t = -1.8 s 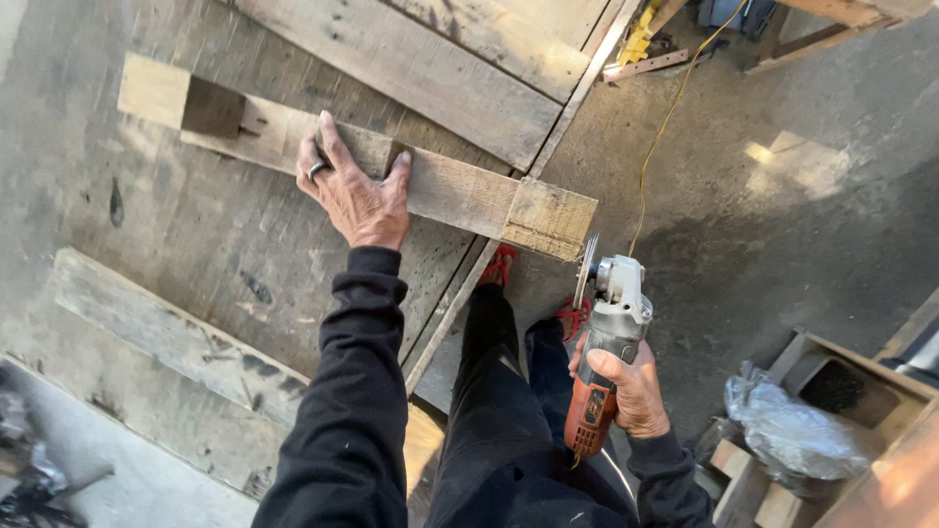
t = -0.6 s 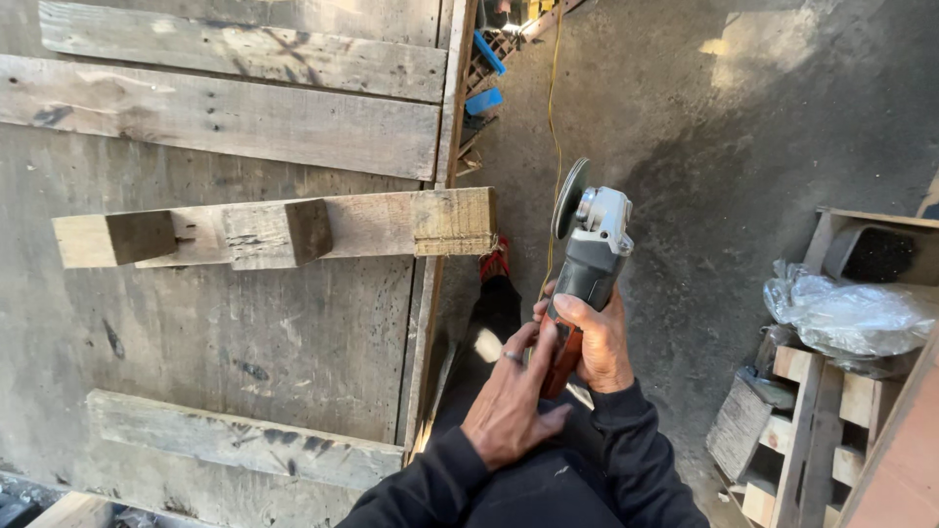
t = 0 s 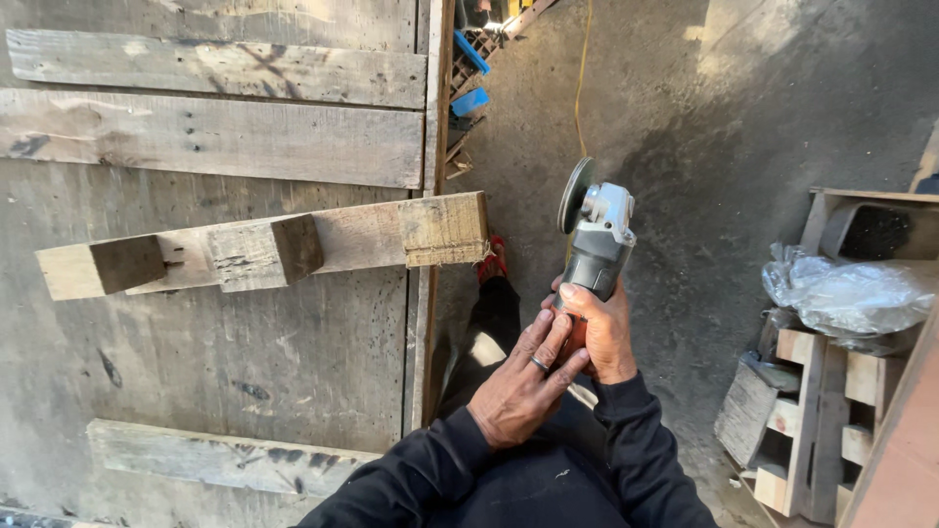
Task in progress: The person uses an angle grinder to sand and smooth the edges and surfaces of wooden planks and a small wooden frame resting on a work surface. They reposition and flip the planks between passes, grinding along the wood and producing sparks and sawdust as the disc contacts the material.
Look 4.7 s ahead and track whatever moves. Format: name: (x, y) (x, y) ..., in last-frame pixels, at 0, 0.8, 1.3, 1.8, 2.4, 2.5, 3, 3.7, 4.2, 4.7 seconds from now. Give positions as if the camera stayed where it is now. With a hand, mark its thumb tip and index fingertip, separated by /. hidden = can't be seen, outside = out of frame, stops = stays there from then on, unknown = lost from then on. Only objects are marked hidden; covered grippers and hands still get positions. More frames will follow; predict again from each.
orange and gray angle grinder: (591, 270) (583, 276) (558, 302) (548, 311) (545, 285) (552, 291) (540, 291) (546, 275) (551, 279) (542, 275)
left hand: (556, 388)/(585, 350) (569, 390)/(585, 360) (390, 233)/(390, 210) (401, 172)/(423, 186) stops
right hand: (571, 286)/(576, 268) (566, 293)/(569, 273) (543, 316)/(543, 281) (534, 329)/(531, 288) (532, 301)/(535, 269) (536, 306)/(533, 265) (529, 304)/(531, 275) (530, 285)/(527, 257) stops

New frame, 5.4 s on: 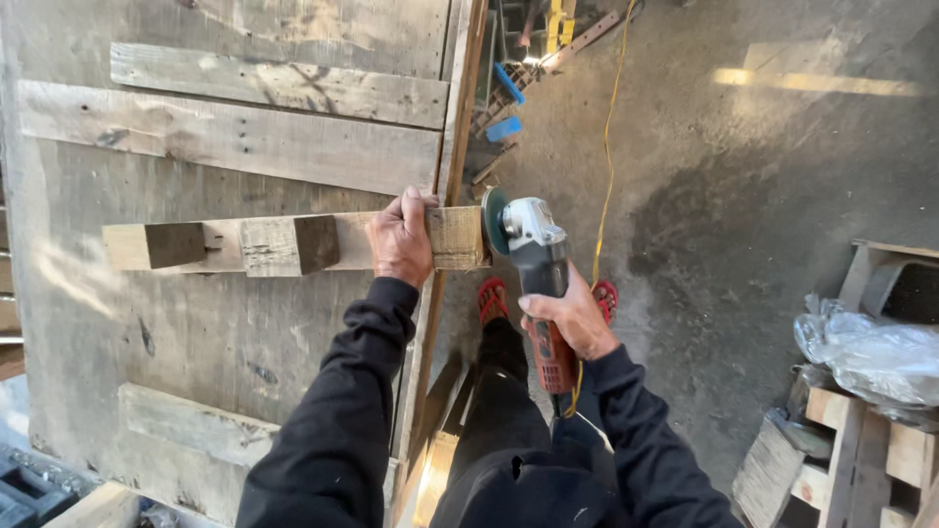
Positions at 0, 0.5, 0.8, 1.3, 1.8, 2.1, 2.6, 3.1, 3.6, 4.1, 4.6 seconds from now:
orange and gray angle grinder: (544, 289) (532, 331) (528, 333) (540, 324) (540, 316) (544, 315) (535, 302) (545, 330) (540, 283) (541, 292) (542, 298)
right hand: (524, 303)/(530, 264) (518, 348)/(524, 316) (515, 351)/(521, 313) (518, 337)/(526, 298) (523, 332)/(527, 285) (525, 336)/(527, 286) (516, 313)/(523, 284) (532, 341)/(528, 311) (526, 296)/(524, 277) (524, 300)/(526, 270) (525, 309)/(525, 277)

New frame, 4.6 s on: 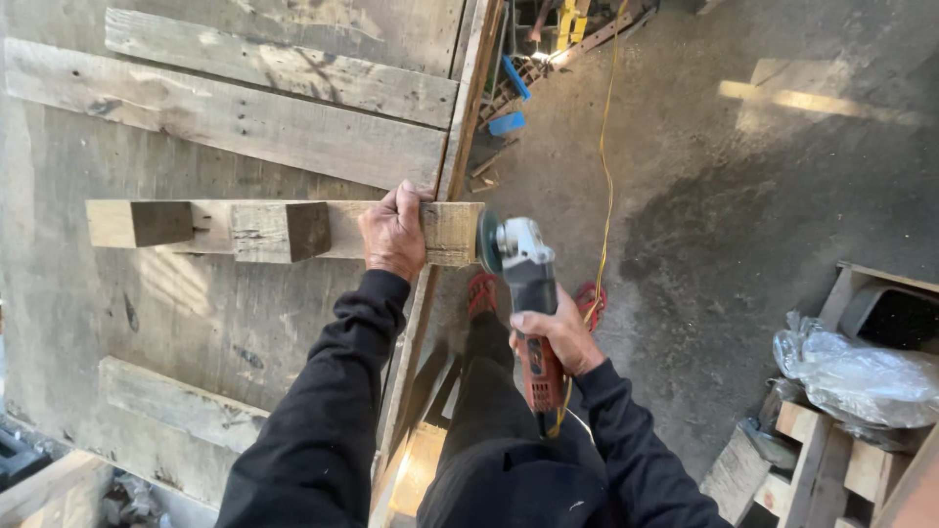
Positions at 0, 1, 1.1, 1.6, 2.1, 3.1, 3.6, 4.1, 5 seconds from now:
orange and gray angle grinder: (534, 307) (558, 316) (582, 337) (644, 327) (526, 276) (363, 41) (285, 41) (234, 80) (275, 40)
wooden plank with three blocks: (283, 230) (268, 237) (269, 237) (282, 232) (141, 259) (134, 266) (283, 304) (247, 307) (288, 312)
left hand: (409, 168)/(431, 185) (402, 160)/(412, 153) (389, 170)/(386, 157) (321, 247)/(271, 190) (167, 269)/(87, 278) (175, 261)/(51, 291) (309, 302)/(222, 327) (285, 297)/(190, 338) (214, 254)/(203, 262)
right hand: (516, 316)/(518, 284) (535, 318)/(546, 295) (565, 339)/(568, 325) (636, 335)/(620, 325) (516, 291)/(513, 279) (364, 60)/(384, 80) (284, 53)/(308, 71) (234, 89)/(259, 100) (271, 56)/(302, 73)

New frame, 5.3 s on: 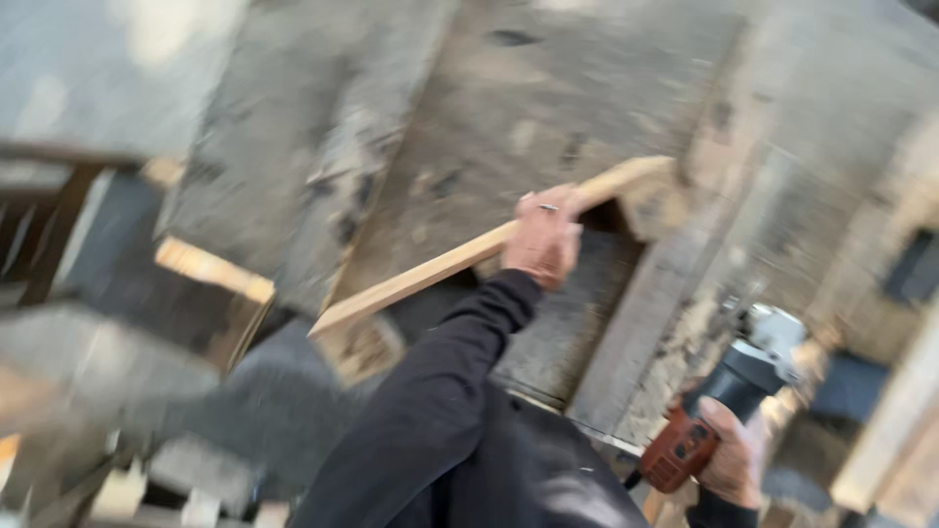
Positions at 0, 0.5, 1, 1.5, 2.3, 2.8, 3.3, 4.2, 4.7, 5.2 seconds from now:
orange and gray angle grinder: (726, 396) (619, 367) (652, 383) (641, 376) (695, 381) (699, 382) (743, 367) (732, 348) (668, 290) (630, 298)
wooden plank with three blocks: (499, 251) (504, 265) (504, 261) (505, 261) (519, 243) (508, 223) (520, 223) (504, 257) (495, 253) (494, 244)
left hand: (577, 228)/(579, 194) (628, 425)/(606, 386) (312, 351)/(309, 340) (322, 345)/(331, 324) (373, 319)/(314, 312) (669, 213)/(651, 138) (670, 220)/(652, 144) (426, 356)/(332, 344) (374, 337)/(345, 326) (374, 333)/(322, 328)
right hand: (709, 403)/(701, 383) (601, 386)/(613, 348) (631, 397)/(642, 362) (624, 390)/(637, 348) (671, 393)/(686, 362) (681, 382)/(693, 361) (728, 366)/(738, 351) (692, 329)/(693, 312) (618, 308)/(621, 295) (608, 321)/(613, 299)

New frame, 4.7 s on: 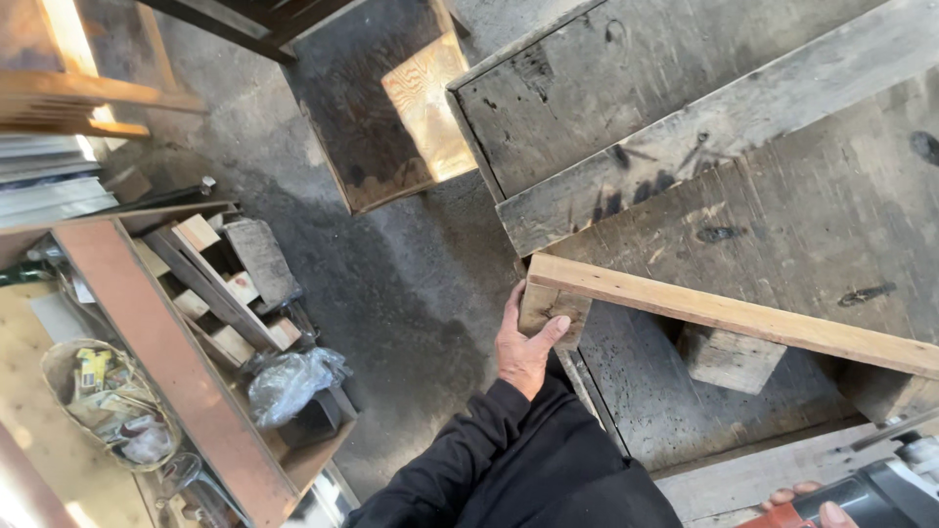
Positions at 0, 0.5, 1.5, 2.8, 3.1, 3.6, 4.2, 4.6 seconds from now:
orange and gray angle grinder: (866, 496) (841, 484) (736, 439) (758, 441) (762, 447) (738, 436) (731, 426) (732, 444)
left hand: (564, 322)/(531, 283) (570, 320)/(521, 276) (769, 474)/(757, 445) (790, 477)/(776, 444) (798, 484)/(785, 456) (771, 478)/(761, 458) (762, 465)/(751, 441) (763, 477)/(754, 452)
right hand: (795, 467)/(796, 452) (801, 485)/(811, 466) (694, 500)/(748, 445) (713, 495)/(763, 448) (713, 498)/(760, 455) (696, 506)/(738, 451) (693, 496)/(741, 435) (696, 507)/(749, 444)

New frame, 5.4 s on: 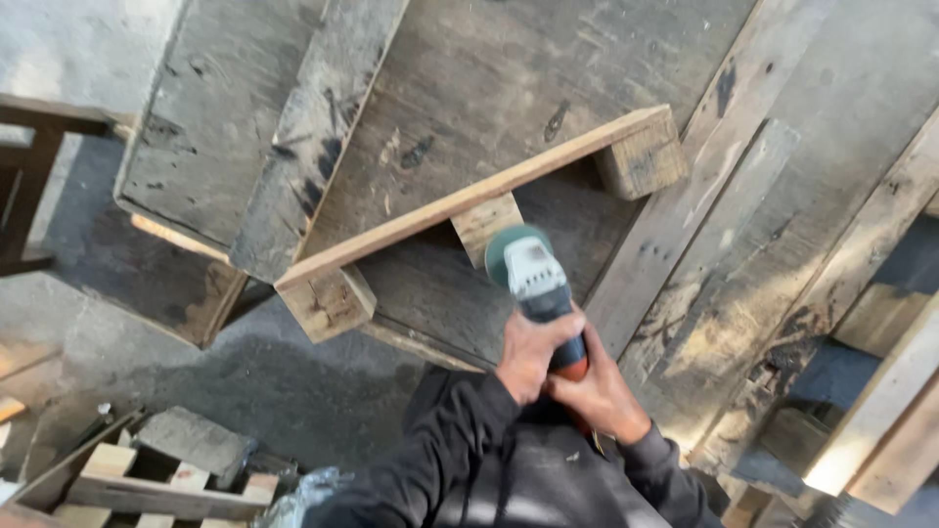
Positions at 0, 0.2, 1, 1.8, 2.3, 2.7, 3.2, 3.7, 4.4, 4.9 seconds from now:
orange and gray angle grinder: (549, 309) (552, 321) (532, 333) (528, 329) (525, 316) (515, 320) (528, 302) (510, 273) (594, 242) (645, 219)
left hand: (575, 323)/(570, 311) (579, 325)/(572, 310) (555, 347)/(549, 327) (555, 338)/(548, 323) (550, 328)/(547, 311) (538, 336)/(537, 323) (554, 311)/(550, 295) (531, 275)/(527, 259) (628, 247)/(618, 237) (680, 223)/(672, 215)
right hand: (542, 382)/(563, 310) (544, 383)/(566, 314) (541, 398)/(558, 317) (531, 400)/(547, 324) (531, 389)/(553, 304) (522, 397)/(546, 315) (522, 372)/(553, 293) (531, 342)/(541, 253) (607, 309)/(621, 224) (651, 290)/(669, 209)

